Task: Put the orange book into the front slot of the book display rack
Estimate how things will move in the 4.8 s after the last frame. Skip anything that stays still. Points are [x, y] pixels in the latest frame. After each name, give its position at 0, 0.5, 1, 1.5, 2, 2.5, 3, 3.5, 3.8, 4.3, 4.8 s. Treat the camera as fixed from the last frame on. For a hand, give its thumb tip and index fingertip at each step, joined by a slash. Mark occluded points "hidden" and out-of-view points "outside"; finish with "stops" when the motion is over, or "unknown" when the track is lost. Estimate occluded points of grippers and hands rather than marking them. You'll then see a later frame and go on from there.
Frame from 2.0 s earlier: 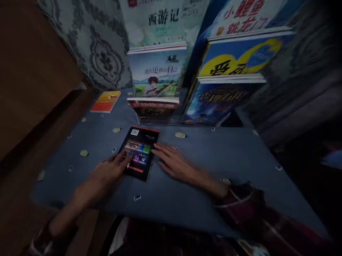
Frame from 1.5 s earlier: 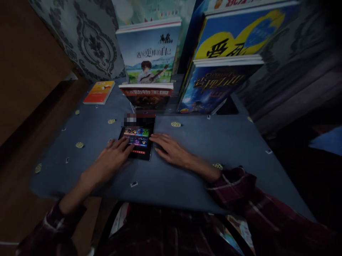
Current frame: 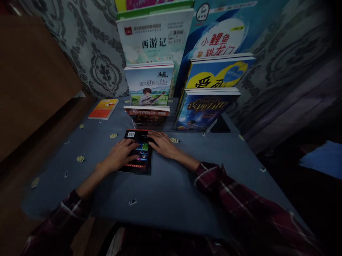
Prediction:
red and black book: [136, 151] [135, 151] [127, 161] [126, 166] [125, 171] [137, 134] [139, 131] [137, 132] [136, 133] [134, 134] [139, 132]
left hand: [137, 154]/[139, 145] [133, 142]/[132, 134] [134, 150]/[137, 141] [125, 152]/[124, 145] unknown
right hand: [149, 142]/[145, 137] [149, 141]/[146, 135] [148, 166]/[145, 156] [147, 173]/[144, 157] [152, 177]/[143, 160] [153, 147]/[150, 150] [153, 143]/[151, 145] [152, 142]/[147, 142] [152, 142]/[147, 142] [151, 131]/[150, 138] [152, 124]/[145, 125]

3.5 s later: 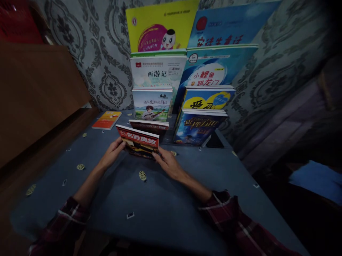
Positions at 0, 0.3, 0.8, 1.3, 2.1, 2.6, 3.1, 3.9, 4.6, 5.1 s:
red and black book: [139, 143] [138, 144] [137, 144] [142, 143] [154, 121] [152, 126] stops
left hand: [127, 142]/[132, 140] [126, 143]/[131, 142] [123, 139]/[125, 144] [125, 129]/[129, 137] [137, 112]/[142, 113] [139, 117]/[142, 120] [137, 119]/[137, 125] stops
right hand: [153, 153]/[148, 153] [153, 153]/[148, 153] [153, 143]/[151, 149] [155, 136]/[148, 137] [171, 123]/[166, 118] [167, 126]/[162, 124] [169, 128]/[165, 117] [162, 135]/[164, 123] stops

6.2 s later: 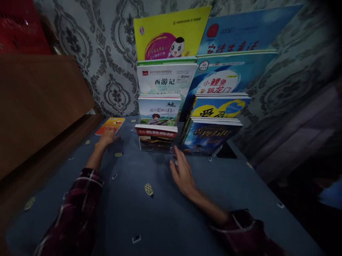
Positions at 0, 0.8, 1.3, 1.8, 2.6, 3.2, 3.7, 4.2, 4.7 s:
orange book: [110, 127] [111, 127] [108, 135] [112, 147] [113, 157] [135, 183] [151, 193] stops
left hand: [121, 137]/[118, 133] [118, 135]/[116, 132] [111, 141]/[112, 141] [124, 158]/[122, 162] [119, 141]/[116, 143] [123, 159]/[118, 158] [141, 175]/[142, 169] [145, 180]/[143, 168] [145, 180]/[143, 168]
right hand: [171, 162]/[173, 146] [165, 172]/[158, 161] [164, 173]/[157, 164] [163, 173]/[156, 166] [163, 174]/[156, 169] [167, 168]/[160, 164] [153, 189]/[144, 177] [153, 188]/[145, 175] [164, 194]/[161, 175]

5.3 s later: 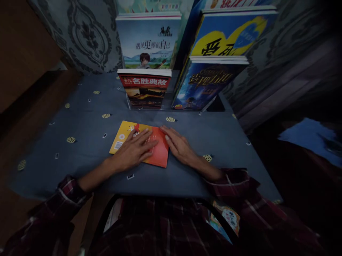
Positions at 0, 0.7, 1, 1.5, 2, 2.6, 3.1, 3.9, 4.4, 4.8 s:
orange book: [141, 143] [142, 144] [143, 143] [141, 144] [141, 143] [141, 142] [152, 125] [142, 135] [135, 137] [134, 137]
left hand: [151, 153]/[157, 142] [134, 165]/[137, 152] [119, 167]/[124, 157] [128, 163]/[124, 156] [137, 157]/[148, 147] [137, 156]/[150, 148] [131, 134]/[135, 128] [128, 113]/[130, 118] [132, 116]/[130, 123] [155, 143]/[151, 133]
right hand: [165, 138]/[157, 127] [148, 146]/[139, 135] [111, 165]/[104, 153] [131, 134]/[123, 126] [157, 130]/[148, 126] [157, 131]/[149, 126] [178, 114]/[159, 125] [158, 133]/[152, 138] [155, 129]/[159, 129] [158, 128]/[158, 130]

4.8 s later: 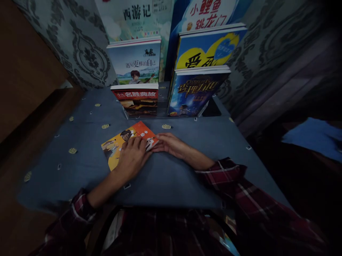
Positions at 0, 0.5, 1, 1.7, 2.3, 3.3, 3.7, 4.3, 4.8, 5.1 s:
left hand: [151, 151]/[146, 141] [146, 146]/[145, 140] [147, 147]/[145, 139] [133, 173]/[133, 152] [130, 170]/[132, 155] [125, 154]/[123, 153] [122, 151]/[120, 139] [124, 151]/[120, 140] [126, 152]/[121, 142] [131, 154]/[124, 146]
right hand: [153, 136]/[153, 138] [157, 127]/[151, 139] [154, 128]/[150, 139] [153, 130]/[152, 130] [148, 143]/[149, 140] [143, 148]/[143, 159] [113, 146]/[112, 138] [136, 133]/[137, 121] [150, 138]/[146, 131] [149, 128]/[144, 123]

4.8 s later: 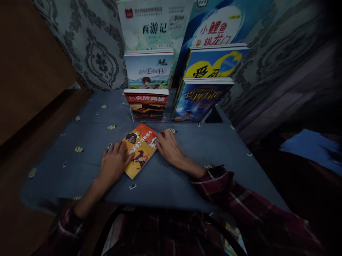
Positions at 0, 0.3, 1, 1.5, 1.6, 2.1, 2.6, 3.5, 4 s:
orange book: [138, 149] [142, 149] [142, 148] [141, 148] [141, 148] [142, 148] [141, 148] [142, 147] [145, 128]
left hand: [132, 152]/[127, 143] [138, 155]/[131, 146] [137, 144]/[136, 136] [144, 146]/[152, 138] [147, 144]/[158, 136] [151, 136]/[160, 130] [134, 139]/[133, 130] [134, 137]/[135, 134] [134, 121]/[134, 115]
right hand: [157, 141]/[152, 133] [155, 130]/[151, 126] [145, 171]/[149, 143] [148, 172]/[147, 149] [149, 169]/[147, 150] [149, 171]/[147, 149] [148, 162]/[150, 143] [155, 144]/[156, 134] [157, 123]/[156, 122]

